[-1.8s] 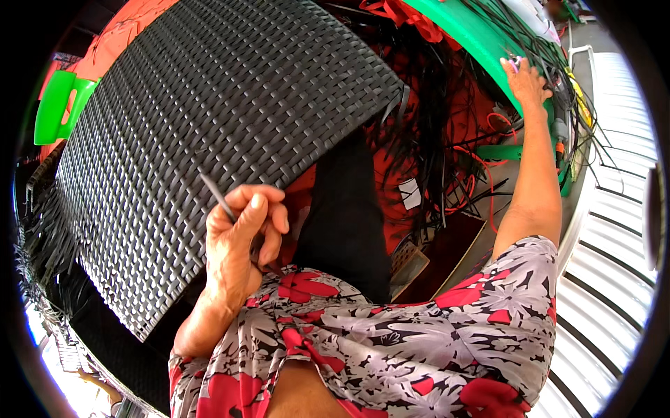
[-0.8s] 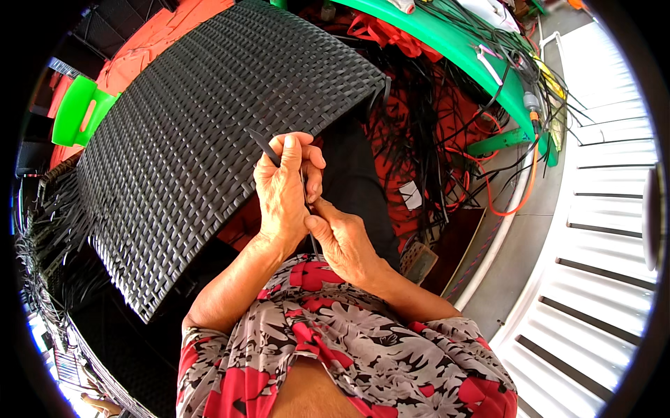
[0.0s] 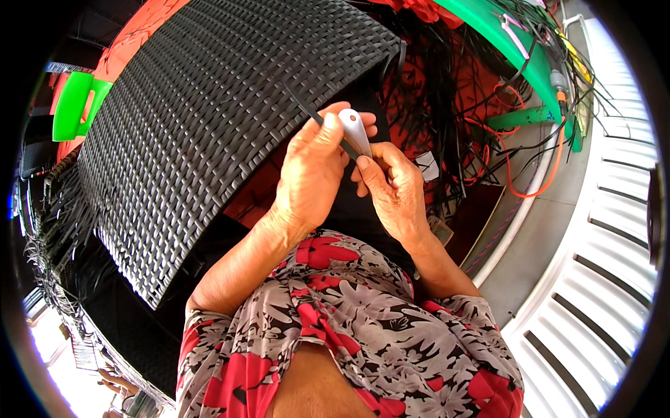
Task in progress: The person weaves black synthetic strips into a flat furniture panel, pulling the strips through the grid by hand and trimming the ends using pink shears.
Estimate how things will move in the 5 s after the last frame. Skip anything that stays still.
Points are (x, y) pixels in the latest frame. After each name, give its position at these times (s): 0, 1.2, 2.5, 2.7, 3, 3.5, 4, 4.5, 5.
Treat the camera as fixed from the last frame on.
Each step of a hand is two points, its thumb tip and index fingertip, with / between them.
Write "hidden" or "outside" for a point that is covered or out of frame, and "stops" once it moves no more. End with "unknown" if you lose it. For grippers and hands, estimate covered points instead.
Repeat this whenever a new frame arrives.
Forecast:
black synthetic weaving strip: (314, 115) (337, 156) (418, 61) (414, 63) (410, 60) (409, 61) (408, 60) (409, 62) (419, 52)
pointed metal weaving tool: (355, 133) (357, 131) (356, 72) (359, 72) (362, 73) (360, 74) (364, 73) (353, 71) (355, 65)
left hand: (323, 110)/(354, 111) (331, 189)/(349, 189) (332, 90)/(343, 75) (335, 87)/(345, 74) (341, 85)/(350, 73) (335, 89)/(345, 77) (350, 83)/(356, 74) (330, 81)/(338, 77) (333, 75)/(345, 72)
right hand: (359, 159)/(358, 160) (357, 197)/(343, 176) (419, 65)/(413, 68) (417, 67)/(411, 69) (415, 68)/(409, 69) (414, 70)/(408, 69) (412, 69)/(406, 67) (424, 64)/(407, 66) (430, 59)/(425, 57)

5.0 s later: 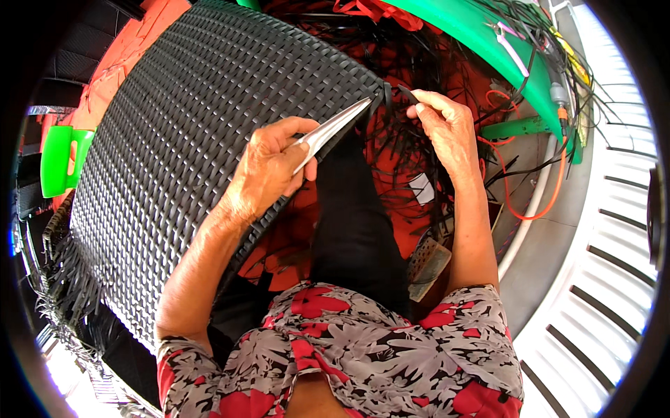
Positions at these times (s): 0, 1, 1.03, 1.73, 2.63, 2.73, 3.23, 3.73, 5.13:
black synthetic weaving strip: (405, 94) (387, 97) (386, 97) (421, 49) (534, 318) (634, 251) (619, 77) (374, 137) (381, 84)
pointed metal weaving tool: (331, 127) (335, 126) (335, 126) (334, 127) (337, 122) (335, 121) (333, 123) (324, 133) (347, 132)
left hand: (307, 147)/(321, 134) (310, 134)/(320, 135) (311, 135)/(320, 135) (308, 137)/(319, 138) (313, 127)/(324, 126) (312, 124)/(322, 124) (323, 127)/(331, 133) (308, 140)/(325, 137) (336, 161)/(334, 154)
right hand: (419, 102)/(412, 98) (400, 95)/(408, 100) (400, 95)/(408, 99) (422, 59)/(422, 65) unknown

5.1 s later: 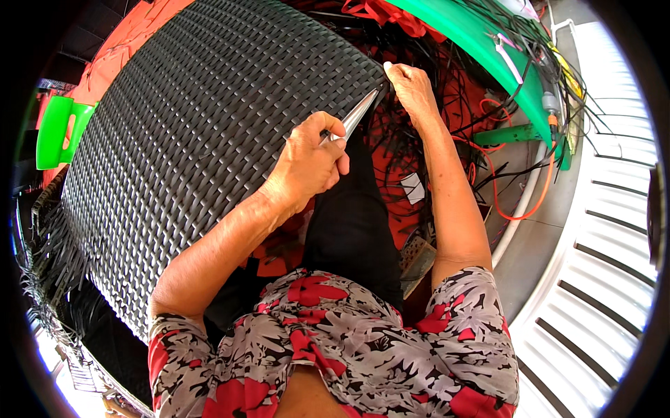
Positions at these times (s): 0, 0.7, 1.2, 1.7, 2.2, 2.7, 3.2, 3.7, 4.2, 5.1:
black synthetic weaving strip: (385, 79) (394, 39) (398, 88) (401, 84) (402, 86) (398, 86) (399, 87) (399, 87) (399, 89) (388, 96)
pointed metal weaving tool: (355, 115) (340, 104) (344, 108) (344, 109) (346, 108) (345, 108) (346, 110) stops
left hand: (343, 140)/(340, 135) (318, 107)/(320, 101) (324, 117)/(330, 110) (321, 120)/(332, 112) (325, 118)/(334, 112) (326, 118)/(335, 111) (328, 119)/(335, 112) (327, 119)/(336, 113) (323, 122)/(335, 115) (328, 121)/(339, 115)
right hand: (387, 65)/(388, 79) (412, 66)/(410, 65) (418, 86)/(419, 89) (423, 86)/(416, 80) (418, 84)/(422, 87) (415, 86)/(418, 86) (415, 84)/(418, 87) (416, 84)/(421, 87) (409, 85)/(417, 89) (394, 89)/(402, 85)

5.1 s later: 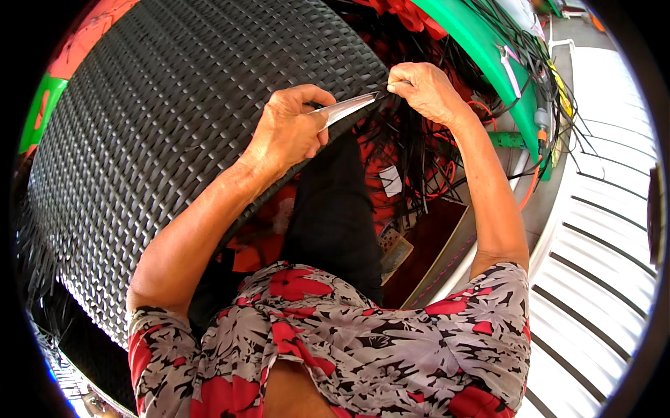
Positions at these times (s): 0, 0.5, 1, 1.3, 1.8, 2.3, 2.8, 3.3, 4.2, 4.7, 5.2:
black synthetic weaving strip: (385, 92) (373, 91) (374, 87) (386, 84) (382, 85) (350, 139) (404, 146) (394, 125) (360, 100) stops
pointed metal weaving tool: (343, 109) (341, 104) (346, 97) (344, 100) (328, 115) (246, 136) (308, 144) (315, 139) (333, 166) (342, 163) (339, 153)
left hand: (324, 115)/(335, 109) (322, 109)/(332, 99) (323, 104)/(333, 92) (325, 106)/(334, 99) (304, 127)/(316, 118) (220, 167)/(228, 149) (283, 164)/(293, 144) (294, 160)/(299, 141) (321, 187)/(320, 162) (330, 187)/(333, 167) (327, 179)/(328, 159)
right hand: (394, 86)/(401, 82) (381, 95)/(378, 89) (383, 90)/(384, 86) (385, 91)/(387, 84) (381, 92)/(382, 86) (302, 240)/(297, 235) (390, 194)/(393, 191) (415, 136)/(427, 127) (366, 65)/(378, 58) unknown

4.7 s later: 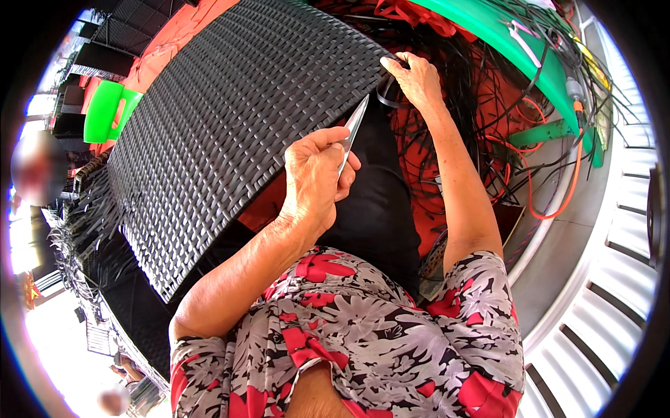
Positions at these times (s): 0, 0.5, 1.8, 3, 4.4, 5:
black synthetic weaving strip: (388, 94) (386, 94) (384, 95) (399, 105) (389, 103) (393, 99)
pointed metal weaving tool: (353, 127) (349, 119) (342, 110) (333, 104) stops
left hand: (341, 145)/(348, 134) (337, 138)/(343, 127) (328, 122)/(328, 109) (310, 111)/(321, 104) stops

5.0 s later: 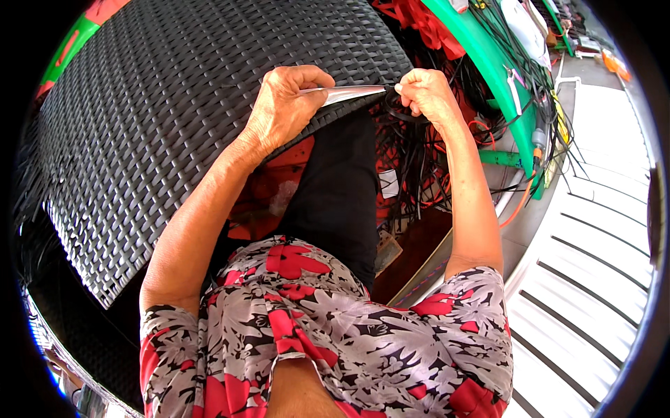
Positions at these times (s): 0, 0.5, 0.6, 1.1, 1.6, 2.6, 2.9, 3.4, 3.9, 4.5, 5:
black synthetic weaving strip: (393, 102) (393, 98) (396, 103) (395, 88) (391, 92) hidden hidden hidden hidden hidden hidden
left hand: (322, 91)/(328, 85) (321, 91)/(329, 86) (320, 91)/(327, 87) (320, 91)/(328, 88) (326, 93)/(331, 91) (335, 93)/(333, 87) (335, 94)/(332, 89) (338, 95)/(334, 88) (338, 96)/(335, 89) (329, 91)/(335, 87) (339, 96)/(335, 90)
right hand: (397, 85)/(403, 92) (393, 85)/(397, 89) (396, 86)/(398, 88) (404, 87)/(405, 89) (397, 85)/(400, 87) (386, 90)/(385, 91) (382, 90)/(379, 87) (388, 94)/(383, 90) (389, 98)/(386, 99) (390, 91)/(382, 90) (393, 103)/(386, 96)

